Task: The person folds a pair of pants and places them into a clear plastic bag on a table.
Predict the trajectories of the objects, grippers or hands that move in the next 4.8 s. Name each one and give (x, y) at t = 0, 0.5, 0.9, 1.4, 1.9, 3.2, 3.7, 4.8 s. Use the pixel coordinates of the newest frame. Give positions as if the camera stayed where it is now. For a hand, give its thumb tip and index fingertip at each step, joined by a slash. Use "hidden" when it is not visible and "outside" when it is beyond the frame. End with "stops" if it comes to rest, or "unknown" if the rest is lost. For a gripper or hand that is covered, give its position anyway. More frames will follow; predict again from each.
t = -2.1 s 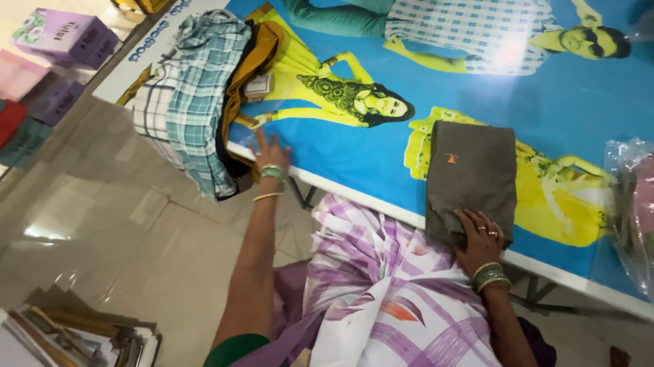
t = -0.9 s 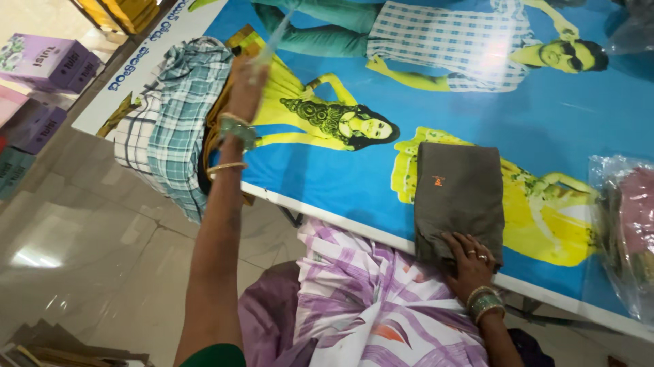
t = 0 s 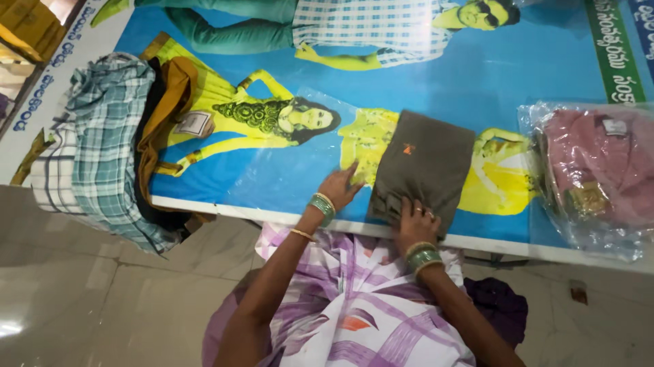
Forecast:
folded olive-brown pants: (423, 171) (401, 173) (416, 171) (424, 176) (422, 172) (406, 188) (414, 184) (386, 191)
clear plastic bag: (301, 153) (278, 173) (285, 168) (272, 176) (265, 173) (268, 166) (273, 173) (374, 156)
left hand: (360, 187)/(352, 164) (332, 184)/(323, 161) (326, 161)/(315, 149) (344, 181)/(333, 167) (327, 184)/(324, 166) (324, 184)/(323, 166) (326, 178)/(327, 164) (420, 210)/(429, 193)
right hand: (395, 224)/(405, 198) (390, 226)/(388, 205) (444, 230)/(447, 198) (389, 200)/(415, 169) (420, 215)/(402, 185) (381, 188)/(380, 171) (404, 171)/(406, 163) (385, 190)/(385, 170)

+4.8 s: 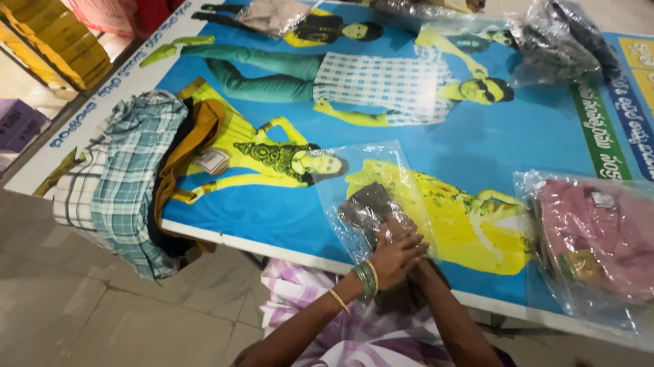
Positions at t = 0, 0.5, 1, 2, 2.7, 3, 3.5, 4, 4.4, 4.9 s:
folded olive-brown pants: (384, 240) (379, 229) (383, 226) (371, 213) (361, 200) (364, 201) (367, 203) (371, 199) (377, 203) (378, 207)
clear plastic bag: (376, 204) (367, 201) (365, 210) (362, 205) (358, 199) (359, 203) (362, 202) (367, 200) (372, 204) (372, 209)
left hand: (417, 259)/(426, 244) (343, 248)/(328, 218) (341, 261)/(337, 236) (343, 257)/(334, 232) (343, 253)/(320, 223) (342, 254)/(341, 232) (342, 259)/(346, 239) (335, 262)/(346, 240) (332, 234)/(334, 220) (400, 242)/(389, 217)
right hand: (383, 238)/(385, 219) (370, 205)/(386, 187) (380, 206)/(400, 204) (337, 221)/(343, 195) (348, 173)/(359, 152) (343, 183)/(355, 160) (363, 195)/(375, 176) (391, 231)/(415, 211) (400, 265)/(422, 241) (405, 268)/(411, 252)

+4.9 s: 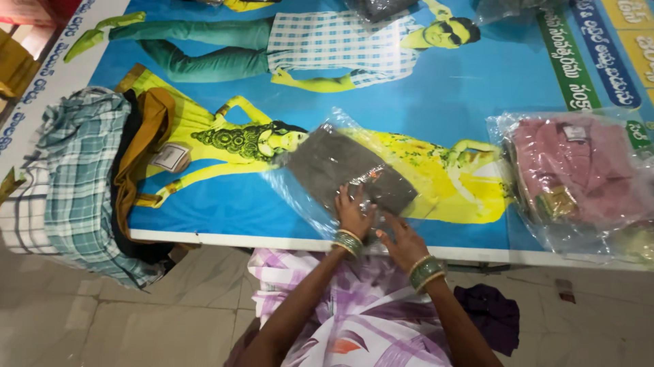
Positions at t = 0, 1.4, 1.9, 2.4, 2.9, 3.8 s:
folded olive-brown pants: (347, 175) (363, 185) (365, 193) (369, 193) (374, 203) (360, 217)
clear plastic bag: (341, 178) (369, 187) (371, 192) (372, 192) (378, 201) (362, 220)
left hand: (375, 206)/(361, 183) (354, 196)/(343, 169) (352, 188)/(344, 165) (345, 186)/(335, 161) (355, 204)/(336, 175) (313, 205)/(301, 185)
right hand: (381, 232)/(386, 215) (385, 163)/(397, 143) (410, 171)/(427, 157) (402, 174)/(415, 153) (413, 178)/(444, 169) (405, 209)/(405, 204)

